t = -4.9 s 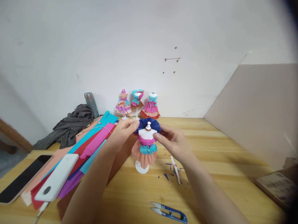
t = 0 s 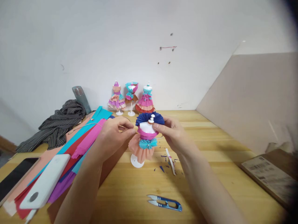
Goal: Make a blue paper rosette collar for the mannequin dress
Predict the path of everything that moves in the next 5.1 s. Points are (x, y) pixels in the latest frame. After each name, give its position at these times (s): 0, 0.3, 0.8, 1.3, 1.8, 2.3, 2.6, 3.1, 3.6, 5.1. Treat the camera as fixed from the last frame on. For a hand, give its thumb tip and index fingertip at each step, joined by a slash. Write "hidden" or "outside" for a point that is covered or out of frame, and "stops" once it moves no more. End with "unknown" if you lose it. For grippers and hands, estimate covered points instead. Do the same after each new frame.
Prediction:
mini mannequin in peach skirt with navy pleated collar: (146, 139) (151, 138) (152, 137) (151, 137) (147, 138) (147, 137) (147, 138) (143, 138) (133, 141) (122, 148)
left hand: (134, 129)/(135, 131) (145, 135)/(152, 134) (144, 135)/(154, 135) (147, 135)/(150, 135) (141, 133)/(145, 133) (139, 132)/(143, 134) (139, 132)/(142, 137) (134, 125)/(139, 125) (126, 118)/(129, 116) (96, 109)/(111, 134)
right hand: (151, 125)/(148, 122) (150, 124)/(146, 121) (150, 123)/(146, 121) (150, 123)/(145, 121) (150, 123)/(144, 121) (150, 129)/(144, 121) (149, 129)/(143, 119) (151, 123)/(144, 121) (142, 123)/(142, 111) (142, 115)/(139, 118)

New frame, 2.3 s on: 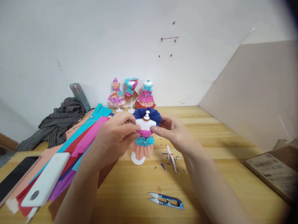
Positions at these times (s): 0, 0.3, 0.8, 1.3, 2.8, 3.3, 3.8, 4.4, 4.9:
mini mannequin in peach skirt with navy pleated collar: (144, 138) (144, 139) (140, 139) (129, 143) (114, 152) (112, 156) (129, 148) (138, 141) (141, 131)
left hand: (137, 130)/(142, 133) (138, 131)/(141, 135) (132, 123)/(137, 123) (123, 116)/(127, 114) (85, 107)/(106, 134) unknown
right hand: (149, 128)/(143, 118) (148, 128)/(142, 116) (150, 121)/(143, 118) (141, 121)/(141, 109) (140, 113)/(138, 116) (149, 114)/(144, 96) (148, 129)/(140, 120) (147, 117)/(145, 116) (150, 112)/(150, 112)

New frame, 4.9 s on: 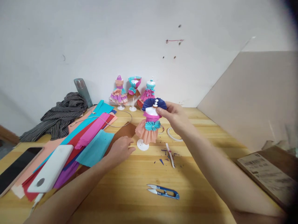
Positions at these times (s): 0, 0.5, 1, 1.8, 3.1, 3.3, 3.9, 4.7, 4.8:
mini mannequin in peach skirt with navy pleated collar: (151, 123) (151, 124) (151, 123) (152, 111) (145, 116) (142, 118) (143, 121) (144, 119) (144, 119)
left hand: (133, 147)/(134, 147) (145, 144)/(145, 145) (145, 142)/(146, 145) (135, 132)/(137, 130) (134, 130)/(129, 132) (133, 129)/(127, 133) (133, 135)/(129, 135) (105, 152)/(105, 154) (103, 151)/(103, 154)
right hand: (155, 109)/(154, 109) (159, 108)/(153, 111) (150, 135)/(153, 136) (143, 135)/(146, 140) (140, 138)/(142, 143) (136, 137)/(141, 142) (140, 140)/(140, 138) (137, 138)/(135, 135) unknown

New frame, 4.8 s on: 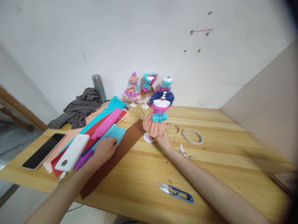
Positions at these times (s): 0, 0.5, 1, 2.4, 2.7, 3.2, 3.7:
folded turquoise crepe paper piece: (113, 134) (113, 134) (113, 134) (113, 134) (113, 134) (110, 137) (108, 137)
left hand: (116, 144)/(116, 146) (119, 133)/(118, 133) (126, 131)/(125, 135) (130, 145)/(127, 141) (127, 140)/(127, 141) (121, 136)/(119, 136) (114, 125)/(111, 130)

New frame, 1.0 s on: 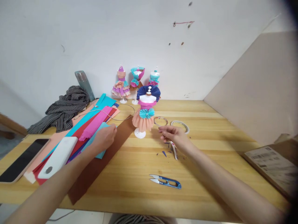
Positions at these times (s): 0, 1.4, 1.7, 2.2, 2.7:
folded turquoise crepe paper piece: (101, 138) (101, 138) (101, 138) (98, 138) (93, 138)
left hand: (115, 129)/(114, 133) (120, 143)/(117, 140) (117, 139)/(117, 140) (111, 135)/(109, 135) (99, 125)/(98, 130)
right hand: (160, 132)/(159, 128) (141, 127)/(142, 129) (141, 125)/(142, 123) (149, 139)/(148, 140) (132, 162)/(127, 158)

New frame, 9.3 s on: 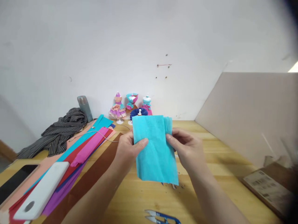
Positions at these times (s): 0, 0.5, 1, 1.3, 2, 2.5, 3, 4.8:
folded turquoise crepe paper piece: (155, 149) (156, 154) (162, 156) (161, 153) (149, 149) (155, 158) (149, 151) (144, 150)
left hand: (151, 139)/(149, 136) (150, 137)/(153, 136) (178, 176)/(166, 143) (150, 145)/(149, 135) (139, 132)/(144, 130) (146, 137)/(147, 136) (144, 137)/(140, 132) (140, 135)/(144, 133)
right hand: (164, 135)/(164, 137) (163, 136)/(160, 136) (158, 141)/(157, 142) (168, 136)/(166, 135) (163, 136)/(159, 133) unknown

